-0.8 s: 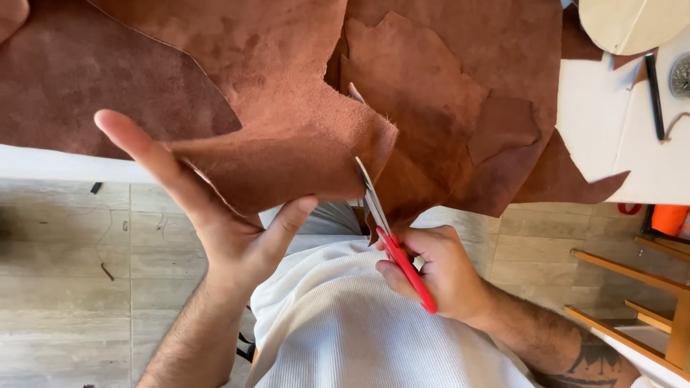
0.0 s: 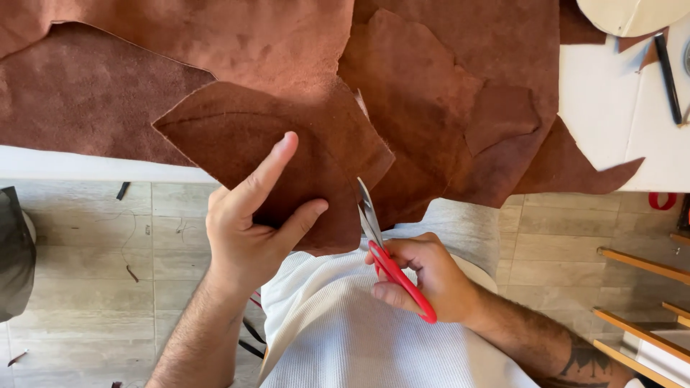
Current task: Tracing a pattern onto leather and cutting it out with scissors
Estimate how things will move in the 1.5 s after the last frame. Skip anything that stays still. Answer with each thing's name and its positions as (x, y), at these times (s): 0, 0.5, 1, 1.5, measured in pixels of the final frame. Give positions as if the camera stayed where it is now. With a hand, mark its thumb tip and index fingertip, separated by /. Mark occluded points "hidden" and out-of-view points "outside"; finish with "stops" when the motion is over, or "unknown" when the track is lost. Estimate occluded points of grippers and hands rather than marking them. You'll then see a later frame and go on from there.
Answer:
left hand: (321, 198)/(288, 145) (323, 210)/(273, 146) (319, 215)/(262, 137) (324, 224)/(272, 143)
right hand: (370, 286)/(368, 266) (358, 273)/(366, 254) (367, 279)/(371, 261) (361, 275)/(363, 255)

